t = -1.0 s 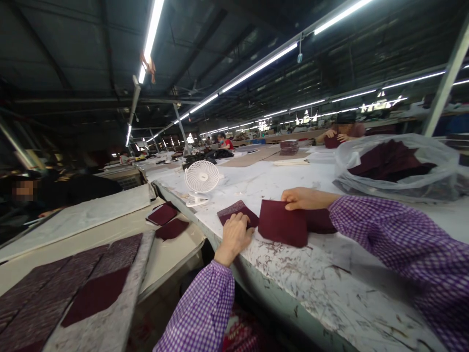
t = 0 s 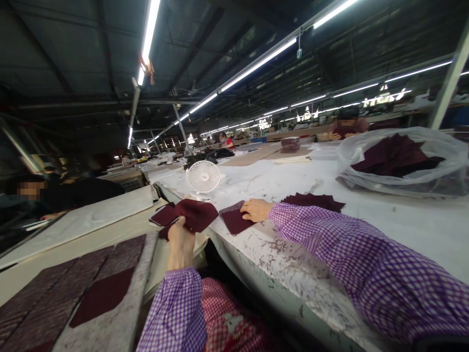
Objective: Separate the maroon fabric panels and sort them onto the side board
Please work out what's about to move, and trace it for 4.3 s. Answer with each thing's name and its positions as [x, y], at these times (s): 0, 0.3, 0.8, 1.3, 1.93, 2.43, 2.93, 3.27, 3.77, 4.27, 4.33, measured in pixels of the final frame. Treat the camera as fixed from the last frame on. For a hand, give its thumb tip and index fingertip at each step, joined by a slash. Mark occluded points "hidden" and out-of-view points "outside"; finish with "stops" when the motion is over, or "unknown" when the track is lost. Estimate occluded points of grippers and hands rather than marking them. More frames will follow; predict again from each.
maroon fabric panel: [196, 214] [214, 226] [275, 250] [288, 259] [290, 260] [291, 260] [287, 260] stops
left hand: [189, 215]/[188, 214] [216, 220]/[214, 222] [274, 245]/[279, 246] [275, 232]/[277, 229] [274, 232]/[280, 233] [275, 233]/[284, 235] [263, 237]/[269, 239] [261, 238]/[265, 241] [252, 242]/[255, 243] [243, 232]/[245, 229] [247, 232]/[246, 227]
right hand: [243, 218]/[241, 214] [245, 209]/[244, 210] [284, 239]/[269, 222] [298, 237]/[280, 221] [289, 226]/[287, 229] [293, 226]/[290, 230] unknown

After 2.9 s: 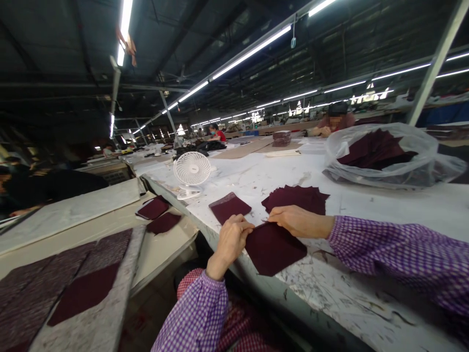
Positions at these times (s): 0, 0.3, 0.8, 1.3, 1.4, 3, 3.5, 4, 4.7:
maroon fabric panel: [230, 207] [230, 207] [230, 207] [230, 207] [230, 207] [183, 186] [204, 212] [247, 219] [276, 248]
left hand: [252, 228]/[258, 229] [251, 229]/[255, 232] [241, 232]/[244, 234] [233, 223]/[235, 221] [237, 223]/[236, 219] [172, 206]/[174, 205] [195, 197]/[195, 197] [241, 233]/[246, 232] [260, 222]/[263, 220]

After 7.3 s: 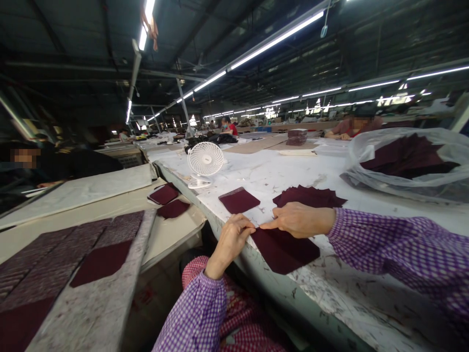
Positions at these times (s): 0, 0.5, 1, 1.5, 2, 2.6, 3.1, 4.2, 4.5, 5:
maroon fabric panel: [284, 249] [284, 247] [299, 202] [302, 205] hidden hidden hidden hidden hidden hidden
maroon fabric panel: [239, 200] [239, 200] [239, 200] [242, 196] [239, 199] [213, 197] [283, 240] [285, 248] [279, 242] [285, 248]
left hand: [255, 227]/[258, 230] [240, 217]/[243, 213] [244, 207]/[246, 208] [245, 206]/[246, 207] [231, 197]/[231, 200] [207, 195]/[204, 199] [276, 244]/[278, 249] [270, 221]/[275, 224] [269, 219]/[278, 224] [272, 222]/[277, 226]
right hand: [281, 226]/[265, 226] [274, 227]/[262, 222] [300, 190]/[296, 186] [296, 189]/[291, 186] [248, 204]/[243, 201] [248, 201]/[244, 199] [276, 224]/[264, 208] [289, 217]/[286, 219] [285, 219]/[285, 221] [288, 218]/[279, 222]

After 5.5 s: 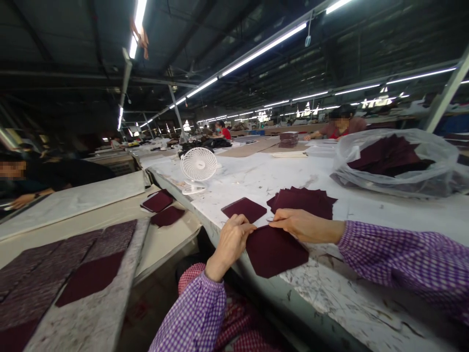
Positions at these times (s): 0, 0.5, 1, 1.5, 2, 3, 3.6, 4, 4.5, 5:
maroon fabric panel: [276, 250] [275, 251] [274, 252] [283, 225] [301, 213] hidden hidden hidden hidden hidden
maroon fabric panel: [245, 208] [245, 208] [245, 208] [245, 208] [256, 215] [284, 258] [285, 257] [280, 256] stops
left hand: [253, 227]/[259, 231] [249, 229]/[252, 232] [233, 220]/[237, 220] [252, 221]/[250, 218] [247, 225]/[250, 226] [268, 229]/[269, 225] [267, 229]/[272, 228] [267, 229]/[274, 231] [268, 229]/[274, 233] [255, 235]/[259, 239]
right hand: [284, 228]/[270, 229] [275, 229]/[258, 230] [265, 229]/[246, 228] [277, 209]/[274, 208] [271, 194]/[269, 203] [276, 230]/[263, 222] [285, 221]/[282, 225] [281, 223]/[282, 226] [287, 221]/[276, 225] [288, 229]/[274, 233]

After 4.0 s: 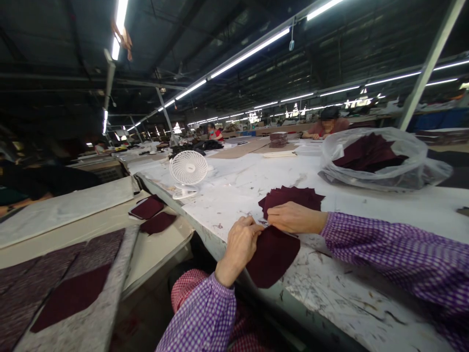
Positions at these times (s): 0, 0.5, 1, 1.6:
left hand: [259, 229]/[266, 231] [260, 230]/[266, 233] [247, 237]/[251, 240] [240, 241]/[241, 246]
right hand: [272, 223]/[274, 226] [278, 221]/[268, 225] [279, 229]/[266, 233] [265, 234]/[244, 238]

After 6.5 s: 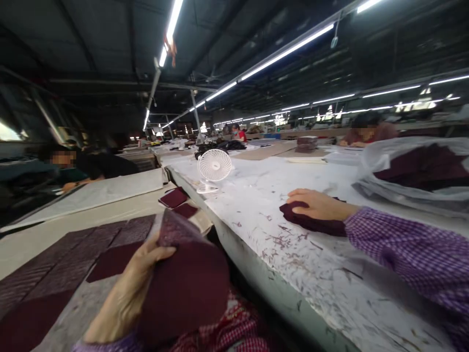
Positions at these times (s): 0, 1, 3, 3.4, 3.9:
maroon fabric panel: hidden hidden [312, 192] [277, 249] [303, 284]
stack of maroon fabric panels: hidden [257, 226] [254, 216] stops
right hand: [296, 205]/[288, 204] [260, 261]/[258, 250] [313, 178]/[314, 179] [278, 230]/[268, 219] [304, 242]/[282, 227]

